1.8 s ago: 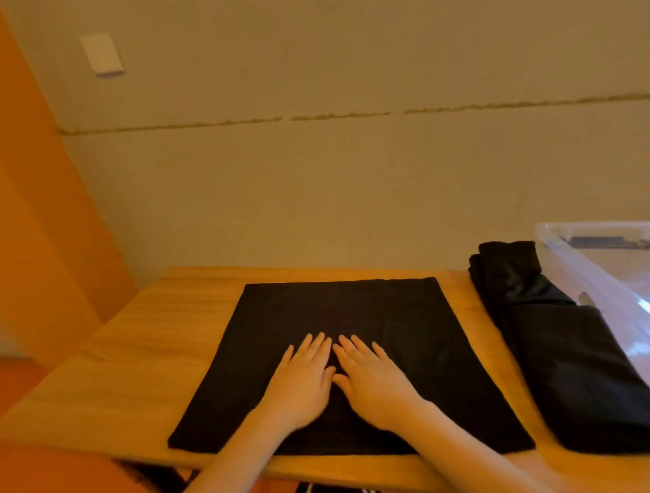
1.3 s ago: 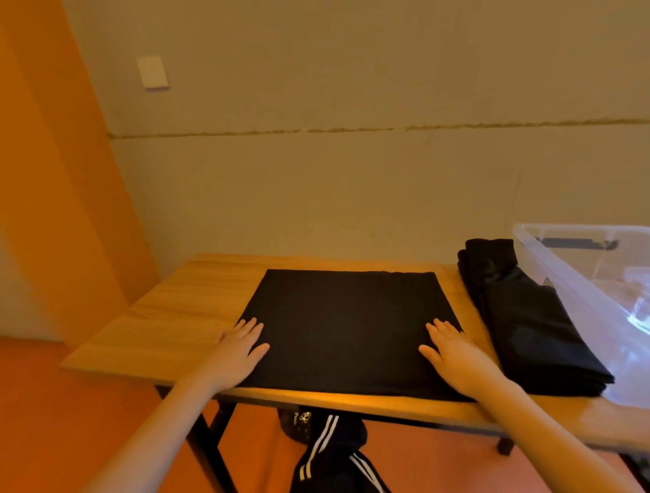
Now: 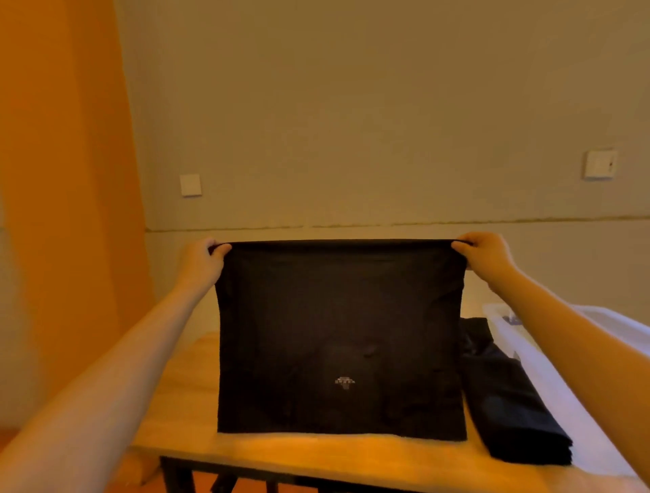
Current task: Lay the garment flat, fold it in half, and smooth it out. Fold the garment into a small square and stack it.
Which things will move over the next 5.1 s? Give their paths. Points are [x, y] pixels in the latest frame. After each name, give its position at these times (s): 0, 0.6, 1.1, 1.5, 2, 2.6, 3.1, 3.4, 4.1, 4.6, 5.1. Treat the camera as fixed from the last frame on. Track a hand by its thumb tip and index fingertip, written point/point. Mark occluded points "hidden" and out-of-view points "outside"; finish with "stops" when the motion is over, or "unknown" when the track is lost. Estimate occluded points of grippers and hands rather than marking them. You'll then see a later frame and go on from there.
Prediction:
black garment with size label: [342, 338] [346, 298] [341, 368] [351, 402] [346, 393] [338, 397] [342, 403] [340, 411] [344, 432] [345, 410] [342, 413]
left hand: [228, 243]/[229, 253] [200, 228]/[209, 229] [231, 268]/[238, 269] [267, 337]/[269, 340] [305, 353]/[301, 338] [288, 395]/[287, 368] outside/[266, 447] [225, 492]/[257, 456] [246, 429]/[239, 447] [254, 371]/[254, 369] [242, 373]/[244, 374]
right hand: [452, 242]/[449, 248] [471, 216]/[470, 222] [435, 263]/[436, 268] [413, 325]/[416, 328] [378, 342]/[383, 330] [380, 410]/[381, 381] [388, 463]/[388, 448] outside/[398, 436] [441, 434]/[447, 447] [419, 370]/[424, 370] [430, 372]/[426, 368]

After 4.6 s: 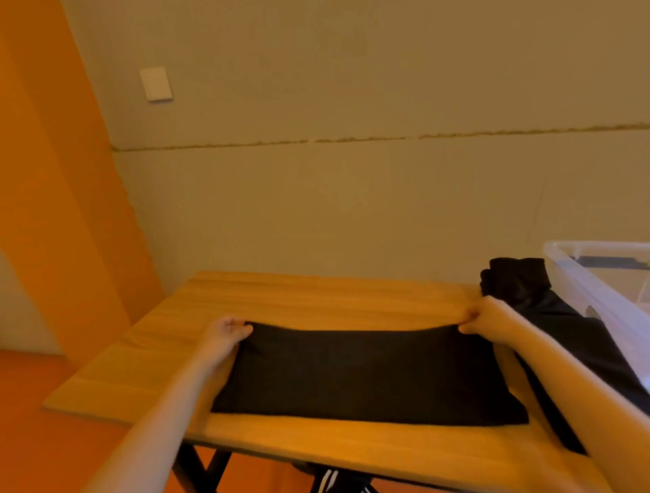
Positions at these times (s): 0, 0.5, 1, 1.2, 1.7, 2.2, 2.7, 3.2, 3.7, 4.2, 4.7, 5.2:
black garment with size label: [366, 374] [362, 374] [365, 373] [366, 373] [363, 369] [362, 367] [376, 363] [387, 355] [386, 365] stops
left hand: [253, 327]/[253, 324] [240, 327]/[241, 327] [247, 329]/[244, 325] [249, 329]/[247, 329] [249, 324]/[246, 319] [325, 368]/[300, 343] [330, 345]/[291, 330] [380, 349]/[339, 327] [370, 345]/[360, 326] [485, 455]/[463, 427] [482, 431]/[491, 458] [415, 464]/[397, 392]
right hand: [459, 327]/[466, 328] [471, 328]/[465, 321] [464, 326]/[461, 321] [465, 324]/[463, 320] [464, 323]/[465, 323] [424, 354]/[417, 328] [448, 383]/[442, 353] [459, 406]/[464, 367] [467, 446]/[429, 392] [518, 468]/[461, 395] [530, 474]/[468, 399] [486, 492]/[429, 399]

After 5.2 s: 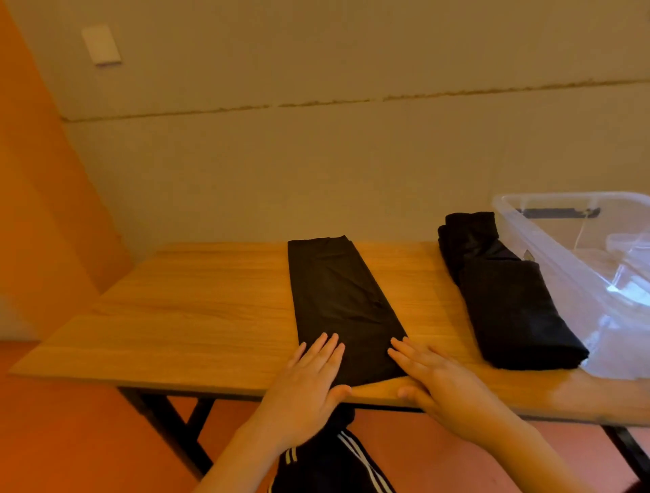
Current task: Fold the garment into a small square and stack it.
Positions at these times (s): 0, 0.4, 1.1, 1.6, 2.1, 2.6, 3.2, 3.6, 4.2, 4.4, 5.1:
black garment with size label: [340, 307] [344, 324] [366, 367] [363, 335] [358, 339] [358, 341] [362, 333] [362, 327] [359, 338] [362, 358] [354, 333]
left hand: [361, 389]/[351, 335] [330, 406]/[342, 377] [320, 317]/[332, 325] [317, 263]/[325, 268] [314, 279]/[314, 276] [314, 281]/[313, 276] [347, 305]/[337, 284] [331, 311]/[315, 280] [335, 400]/[348, 343] [315, 419]/[340, 386] [311, 309]/[313, 320]
right hand: [412, 399]/[379, 338] [406, 424]/[397, 382] [408, 328]/[402, 335] [398, 264]/[390, 272] [388, 283]/[389, 283] [387, 280]/[389, 281] [364, 292]/[361, 271] [377, 295]/[383, 264] [373, 410]/[367, 334] [404, 432]/[377, 380] [388, 301]/[393, 288]

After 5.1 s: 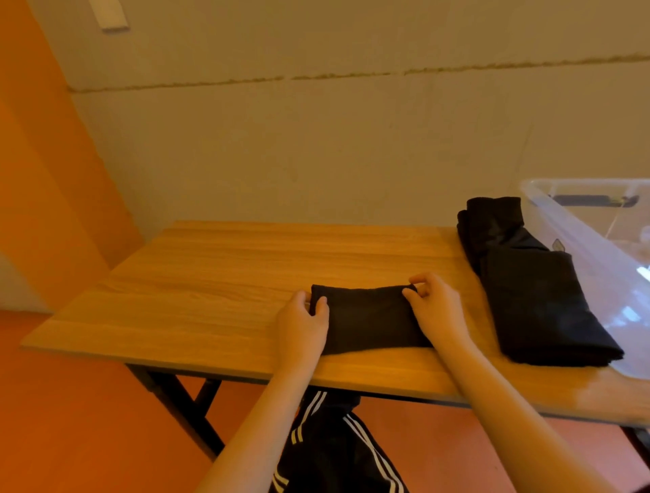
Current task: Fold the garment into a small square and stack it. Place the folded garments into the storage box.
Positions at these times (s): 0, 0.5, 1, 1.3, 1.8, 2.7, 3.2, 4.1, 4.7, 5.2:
black garment with size label: [368, 318] [384, 318] [371, 319] [376, 323] [385, 331] [378, 322] [386, 311] [621, 92] outside [623, 223]
left hand: [324, 292]/[325, 303] [363, 298]/[354, 269] [367, 313]/[342, 285] [369, 313]/[351, 287] [395, 339]/[370, 302] [354, 274]/[339, 277] [383, 262]/[368, 279] [604, 64]/[581, 62] outside [578, 207]/[549, 176]
right hand: [404, 286]/[410, 274] [427, 280]/[423, 266] [389, 322]/[388, 282] [381, 324]/[401, 289] [410, 344]/[422, 296] [390, 292]/[391, 267] [403, 282]/[408, 270] [634, 56]/[591, 87] outside [618, 195]/[597, 192]

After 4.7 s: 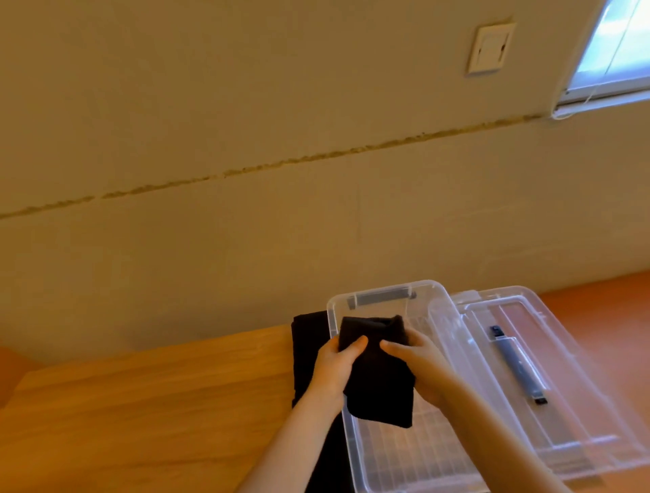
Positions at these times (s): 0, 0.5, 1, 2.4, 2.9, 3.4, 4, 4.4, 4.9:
black garment with size label: [378, 370] [379, 365] [369, 357] [359, 358] [359, 358] [359, 358] hidden hidden hidden
neat stack of folded black garments: [331, 462] [331, 462] [331, 462] [321, 443] [318, 449] [265, 412] [377, 344] [371, 351] [371, 348]
left hand: [368, 337]/[367, 333] [349, 355]/[331, 324] [364, 350]/[334, 326] [307, 433]/[299, 419] [319, 420]/[328, 427] [262, 378]/[273, 378] [364, 307]/[369, 316] [360, 336]/[337, 329] [371, 338]/[343, 319]
right hand: [377, 343]/[376, 329] [377, 338]/[370, 326] [371, 333]/[375, 323] [302, 448]/[319, 416] [311, 462]/[318, 418] [246, 412]/[292, 358] [377, 334]/[386, 320] [380, 341]/[383, 327] [380, 338]/[388, 315]

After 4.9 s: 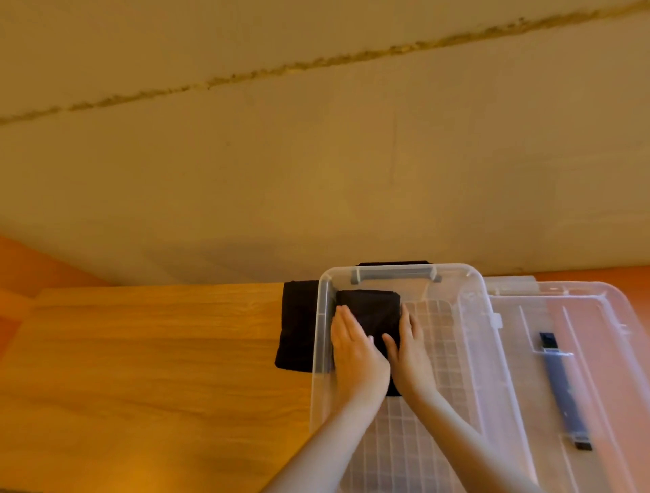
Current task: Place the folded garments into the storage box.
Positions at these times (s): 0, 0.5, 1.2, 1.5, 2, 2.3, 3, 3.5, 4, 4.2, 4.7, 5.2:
wrinkled stack of folded black garments: [301, 325] [301, 325] [301, 325] [301, 325] [301, 325] [306, 323] [308, 325] [282, 296] [432, 325] [434, 333] [436, 342] [441, 349]
left hand: [370, 332]/[339, 302] [389, 353]/[356, 318] [370, 361]/[362, 310] [375, 326]/[357, 285] [303, 312]/[284, 279] [295, 333]/[265, 323] [309, 311]/[294, 320] [280, 282]/[270, 286] [431, 318]/[432, 321] [432, 324]/[428, 326] [423, 337]/[400, 314] [390, 342]/[373, 316]
right hand: [384, 331]/[401, 301] [369, 322]/[365, 294] [384, 346]/[385, 315] [381, 360]/[383, 338] [359, 340]/[371, 302] [336, 342]/[340, 307] [337, 339]/[339, 302] [319, 328]/[354, 284] [456, 357]/[445, 339] [449, 360]/[442, 349] [445, 365]/[446, 375] [410, 324]/[420, 296]

